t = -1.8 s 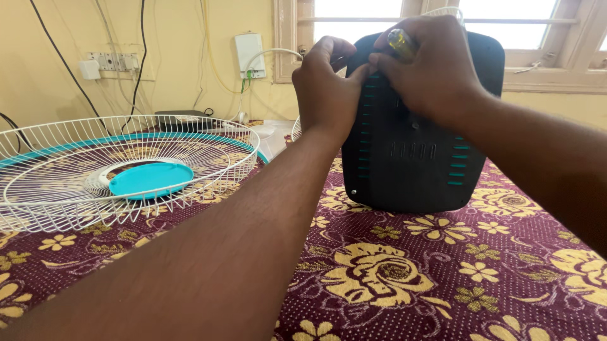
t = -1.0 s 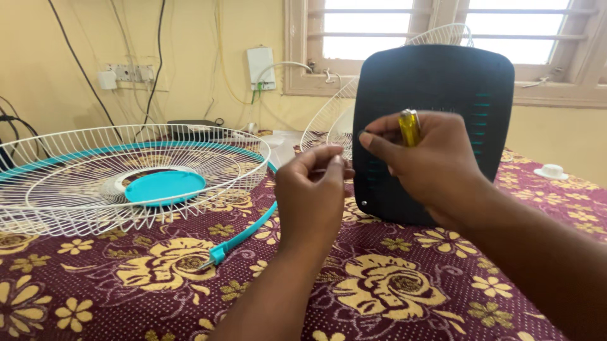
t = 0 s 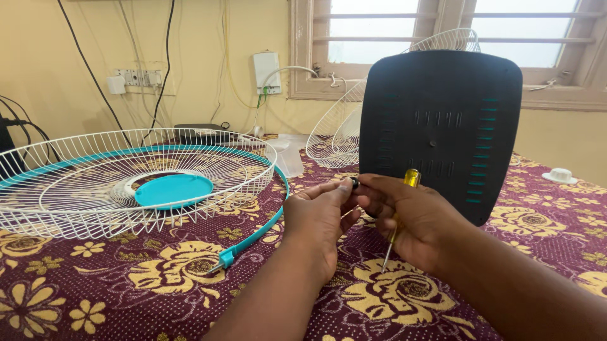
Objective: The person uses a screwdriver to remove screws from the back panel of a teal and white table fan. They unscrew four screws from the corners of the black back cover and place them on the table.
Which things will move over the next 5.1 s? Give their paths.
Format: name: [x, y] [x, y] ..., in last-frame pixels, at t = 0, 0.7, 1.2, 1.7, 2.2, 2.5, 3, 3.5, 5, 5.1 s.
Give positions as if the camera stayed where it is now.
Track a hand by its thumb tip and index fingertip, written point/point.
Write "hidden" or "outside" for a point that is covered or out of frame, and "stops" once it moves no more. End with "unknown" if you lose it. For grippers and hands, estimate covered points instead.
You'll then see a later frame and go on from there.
yellow-handled screwdriver: [403, 201] [438, 172] [409, 192] [408, 192] [410, 192] [384, 192] [322, 198] [324, 199] [406, 198] [423, 208]
left hand: [348, 182]/[352, 183] [345, 183]/[345, 186] [352, 184]/[343, 180] [355, 186]/[353, 187] [339, 180]/[338, 177] [313, 184]/[312, 181] [299, 207]/[300, 194] [301, 207]/[296, 198] [318, 163]/[321, 151] [335, 174]/[335, 163]
right hand: [373, 178]/[365, 183] [448, 146]/[411, 161] [370, 193]/[393, 182] [369, 195]/[398, 178] [364, 202]/[398, 176] [347, 207]/[373, 180] [308, 208]/[314, 184] [312, 213]/[316, 189] [411, 189]/[394, 190] [426, 201]/[415, 205]

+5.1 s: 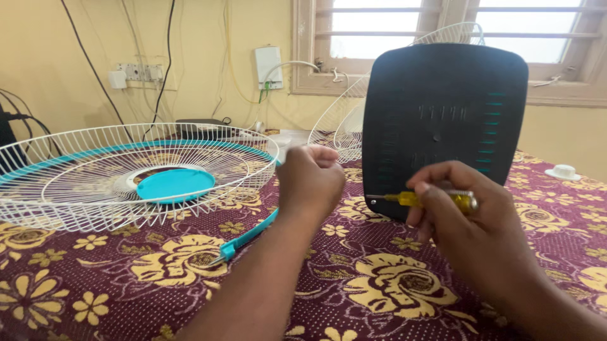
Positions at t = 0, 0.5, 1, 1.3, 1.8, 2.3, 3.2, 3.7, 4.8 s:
yellow-handled screwdriver: [422, 199] [427, 216] [425, 206] [422, 211] [408, 216] [407, 217] [411, 216] [406, 218] [407, 219]
left hand: [334, 167]/[334, 155] [361, 192]/[363, 187] [361, 201]/[360, 200] [362, 200]/[362, 203] [359, 201]/[362, 202] [359, 200]/[363, 203] [362, 202]/[365, 204] stops
right hand: [426, 192]/[415, 197] [443, 193]/[427, 207] [414, 217]/[431, 212] [399, 211]/[421, 218] [391, 222]/[415, 222] [389, 223]/[410, 223] [391, 213]/[401, 209] [387, 222]/[396, 209] [379, 213]/[403, 211]

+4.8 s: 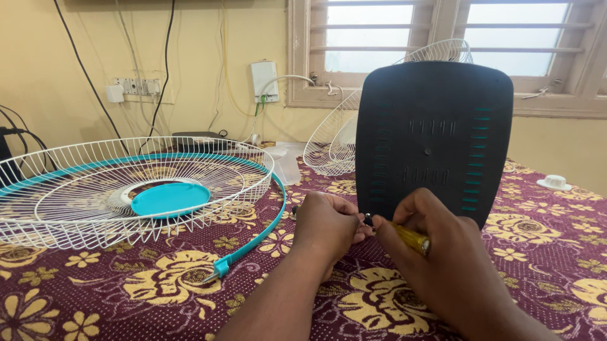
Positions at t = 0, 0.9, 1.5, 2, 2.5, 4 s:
yellow-handled screwdriver: [405, 234] [399, 239] [399, 239] [405, 236] [397, 243] [402, 237]
right hand: [377, 227]/[400, 225] [382, 245]/[397, 242] [372, 237]/[377, 228] [383, 232]/[391, 219] [377, 253]/[383, 232] [383, 239]/[385, 237]

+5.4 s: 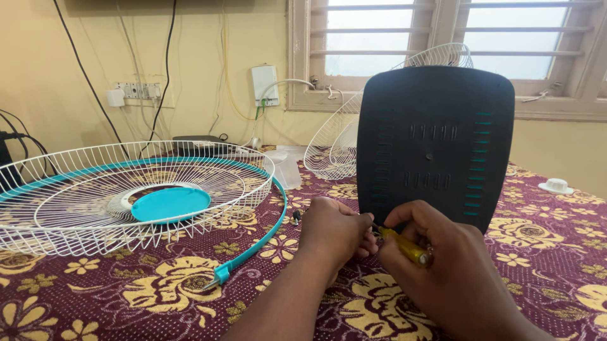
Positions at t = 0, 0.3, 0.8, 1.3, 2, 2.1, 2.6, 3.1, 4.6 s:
left hand: [370, 218]/[366, 227] [370, 220]/[366, 229] [370, 221]/[369, 233] [366, 218]/[367, 230] [360, 220]/[364, 229] [361, 219]/[365, 230] [359, 218]/[363, 224] [357, 219]/[362, 225] [365, 218]/[365, 229]
right hand: [388, 251]/[396, 232] [380, 259]/[389, 243] [383, 238]/[384, 232] [386, 250]/[396, 233] [379, 259]/[389, 239] [386, 263]/[391, 247] [386, 232]/[385, 224] [379, 252]/[392, 228] [392, 236]/[398, 232]

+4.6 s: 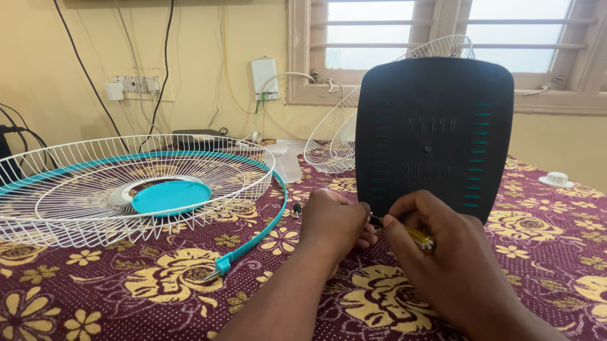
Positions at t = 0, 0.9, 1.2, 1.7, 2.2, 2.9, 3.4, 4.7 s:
yellow-handled screwdriver: [412, 234] [401, 243] [404, 241] [404, 241] [416, 227] [407, 228] [404, 230] [398, 245]
right hand: [393, 227]/[399, 224] [378, 255]/[387, 237] [380, 255]/[385, 238] [385, 252]/[383, 236] [405, 230]/[401, 216] [390, 234]/[389, 214] [389, 237]/[386, 216] [381, 256]/[379, 237]

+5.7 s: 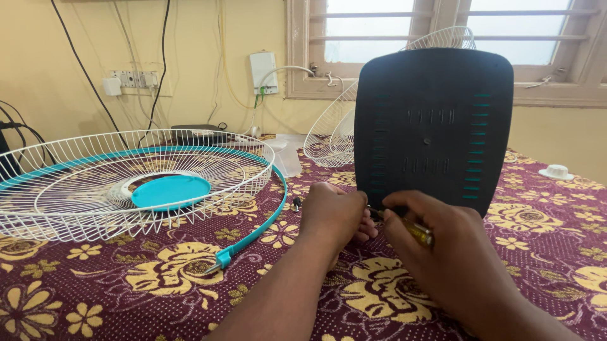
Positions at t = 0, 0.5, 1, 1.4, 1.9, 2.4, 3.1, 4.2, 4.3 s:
yellow-handled screwdriver: [411, 228] [398, 236] [399, 232] [396, 237] [399, 238] [414, 225] [418, 219] stops
left hand: [362, 200]/[365, 213] [366, 203]/[364, 214] [368, 205]/[365, 214] [367, 204]/[365, 215] [369, 202]/[365, 218] [370, 204]/[365, 215] [373, 213]/[362, 217] [362, 220]/[350, 218] [339, 217]/[333, 218]
right hand: [387, 221]/[388, 207] [380, 249]/[383, 227] [375, 228]/[375, 219] [377, 248]/[386, 228] [378, 251]/[376, 229] [393, 230]/[394, 219] [402, 222]/[402, 213] [400, 219]/[397, 214] [398, 222]/[398, 215]

